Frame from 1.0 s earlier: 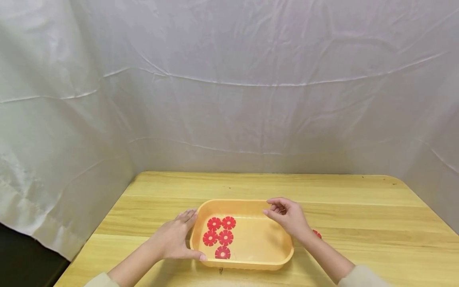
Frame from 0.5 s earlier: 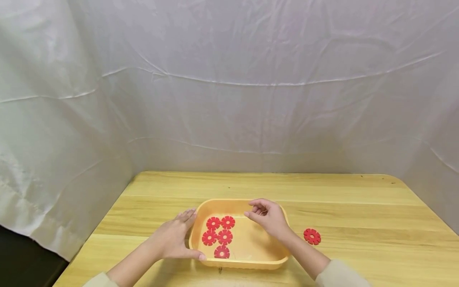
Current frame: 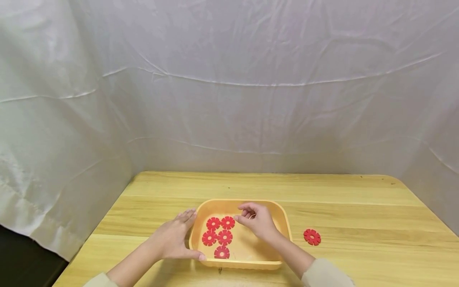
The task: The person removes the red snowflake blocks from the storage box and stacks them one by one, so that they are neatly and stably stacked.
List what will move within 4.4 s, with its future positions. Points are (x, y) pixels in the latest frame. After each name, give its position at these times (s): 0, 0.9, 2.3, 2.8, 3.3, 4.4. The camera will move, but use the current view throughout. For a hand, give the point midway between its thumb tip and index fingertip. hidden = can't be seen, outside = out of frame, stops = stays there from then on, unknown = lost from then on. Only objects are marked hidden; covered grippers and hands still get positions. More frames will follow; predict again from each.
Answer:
red snowflake block: (225, 238) (225, 238) (225, 239) (226, 237) (225, 233) (235, 219)
right hand: (238, 214) (228, 231) (229, 239) (230, 239) (229, 234) (238, 222)

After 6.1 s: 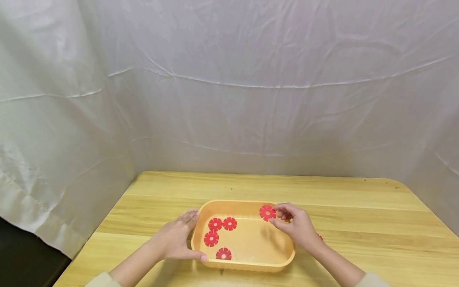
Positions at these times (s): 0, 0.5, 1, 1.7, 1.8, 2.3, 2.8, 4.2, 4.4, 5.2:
red snowflake block: (268, 213) (278, 213) (289, 213) (302, 209) (302, 209) (305, 218) (313, 230) (315, 239) stops
right hand: (272, 216) (284, 216) (293, 216) (308, 213) (308, 214) (312, 221) (318, 232) (319, 242) stops

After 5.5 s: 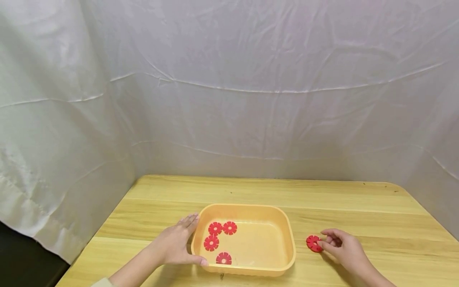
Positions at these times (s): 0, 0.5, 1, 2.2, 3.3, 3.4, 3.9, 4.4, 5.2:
right hand: (321, 239) (318, 231) (312, 223) (289, 211) (260, 207) (260, 207) (252, 208) (242, 212) (233, 222)

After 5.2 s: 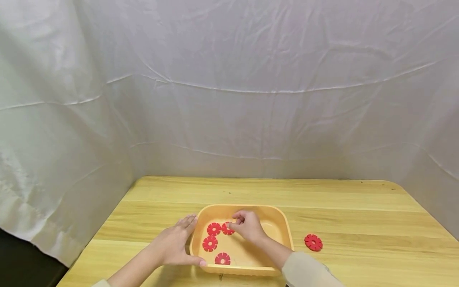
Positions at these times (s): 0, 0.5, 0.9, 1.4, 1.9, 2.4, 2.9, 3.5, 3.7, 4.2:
red snowflake block: (228, 228) (228, 228) (228, 228) (229, 228) (230, 229) (228, 227) (227, 222) (232, 220) (234, 220) (238, 220)
right hand: (231, 222) (232, 227) (232, 230) (232, 231) (234, 232) (232, 228) (231, 225) (235, 222) (237, 222) (242, 221)

